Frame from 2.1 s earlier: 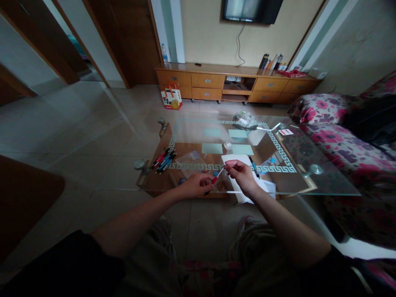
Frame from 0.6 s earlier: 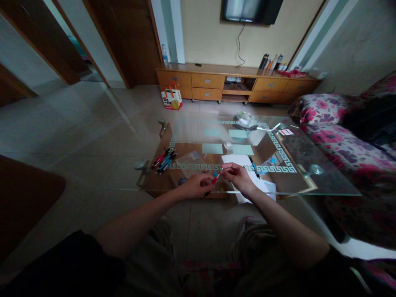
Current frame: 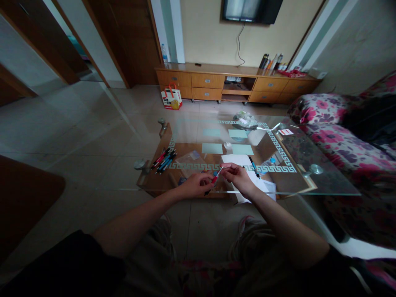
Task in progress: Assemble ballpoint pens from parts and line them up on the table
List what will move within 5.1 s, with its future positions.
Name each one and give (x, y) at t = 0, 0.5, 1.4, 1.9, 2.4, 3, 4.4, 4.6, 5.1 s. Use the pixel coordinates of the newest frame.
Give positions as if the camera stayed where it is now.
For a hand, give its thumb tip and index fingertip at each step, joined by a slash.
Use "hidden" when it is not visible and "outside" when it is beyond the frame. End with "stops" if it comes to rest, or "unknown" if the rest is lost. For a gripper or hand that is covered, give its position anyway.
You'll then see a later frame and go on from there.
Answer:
right hand: (222, 172)/(221, 167) (222, 173)/(221, 167) (221, 174)/(221, 167) (230, 165)/(230, 159) (240, 169)/(237, 161) (236, 175)/(232, 161) (230, 166)/(233, 163) (230, 164)/(230, 162) (229, 166)/(229, 161)

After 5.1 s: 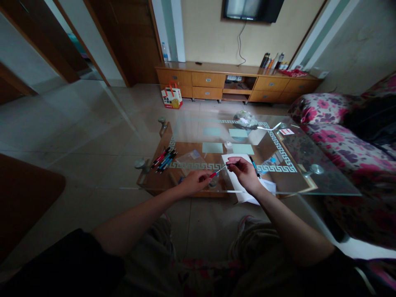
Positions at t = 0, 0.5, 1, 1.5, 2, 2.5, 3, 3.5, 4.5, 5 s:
dark pen front section: (230, 164) (229, 167) (229, 168) (227, 169) (223, 173) (219, 176) stops
right hand: (230, 165)/(229, 161) (228, 167)/(227, 162) (227, 170)/(227, 163) (225, 172)/(225, 164) (221, 176)/(221, 168) (221, 174)/(220, 170) (223, 174)/(220, 169) (224, 172)/(220, 167) (222, 173)/(222, 175) (221, 173)/(223, 177)

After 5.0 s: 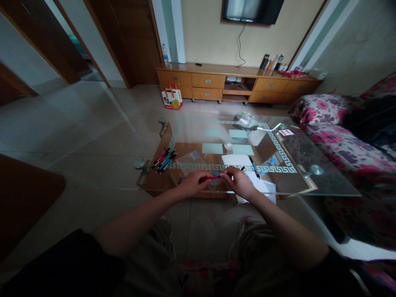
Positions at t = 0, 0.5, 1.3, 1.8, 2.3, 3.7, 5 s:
black pen grip sleeve: (243, 168) (243, 168) (229, 167) (229, 167) (228, 168) (228, 169) (223, 176)
right hand: (221, 174)/(222, 178) (248, 170)/(245, 163) (231, 168)/(229, 165) (232, 168)/(228, 166) (232, 168)/(228, 166) (230, 169)/(226, 167) (222, 179)/(219, 175)

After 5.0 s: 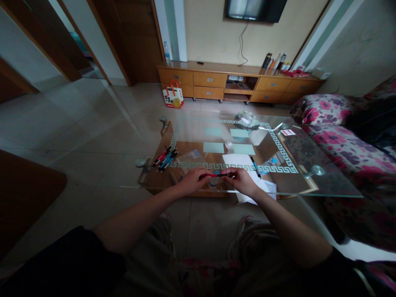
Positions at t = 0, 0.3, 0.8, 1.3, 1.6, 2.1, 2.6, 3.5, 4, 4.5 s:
small pen tip cone: hidden hidden hidden hidden hidden hidden (239, 171) (228, 169) (226, 170) (226, 171)
right hand: (223, 178)/(221, 174) (222, 179)/(220, 176) (222, 180)/(218, 178) (222, 181)/(218, 180) (221, 181)/(217, 180) (237, 175)/(235, 167) (240, 173)/(238, 171) (229, 170)/(229, 168) (228, 171)/(227, 170) (227, 171)/(227, 172)

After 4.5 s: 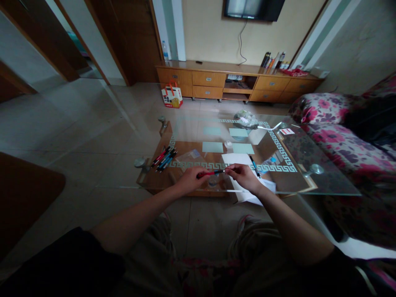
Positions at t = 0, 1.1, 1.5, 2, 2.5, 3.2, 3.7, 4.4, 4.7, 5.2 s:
red ballpoint pen barrel: (209, 173) (210, 174) (210, 175) (210, 175) (213, 176) (212, 175) (211, 173) (212, 169) (248, 159) (257, 163)
black pen grip sleeve: (218, 172) (218, 173) (219, 174) (220, 174) (223, 172) (218, 174) (218, 171) (211, 162) (246, 151) (255, 158)
left hand: (210, 176)/(212, 175) (209, 178)/(212, 176) (210, 178)/(212, 176) (210, 178)/(212, 176) (212, 181)/(216, 177) (212, 176)/(213, 178) (211, 176)/(213, 175) (217, 175)/(215, 174) (205, 175)/(205, 170) (187, 165)/(188, 163)
right hand: (226, 170)/(226, 172) (225, 173)/(226, 176) (225, 172)/(227, 179) (225, 170)/(226, 180) (228, 165)/(228, 177) (223, 174)/(224, 181) (223, 166)/(225, 176) (215, 181)/(215, 177) (250, 161)/(250, 164) (261, 167)/(261, 169)

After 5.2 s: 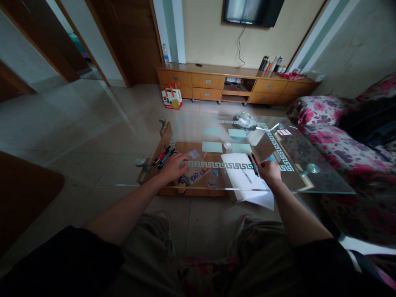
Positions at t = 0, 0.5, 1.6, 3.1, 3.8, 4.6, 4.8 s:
red pen with black grip: (161, 157) hidden (162, 154) (206, 167) (208, 177) stops
left hand: (187, 164)/(189, 162) (173, 156)/(174, 151) (165, 157)/(164, 154) (204, 171)/(205, 170) (208, 181)/(211, 176) stops
right hand: (260, 166)/(260, 168) (258, 167)/(260, 169) (248, 164)/(250, 163) (223, 170)/(222, 170) (220, 169)/(223, 182) (216, 172)/(217, 182) (216, 173)/(217, 182)

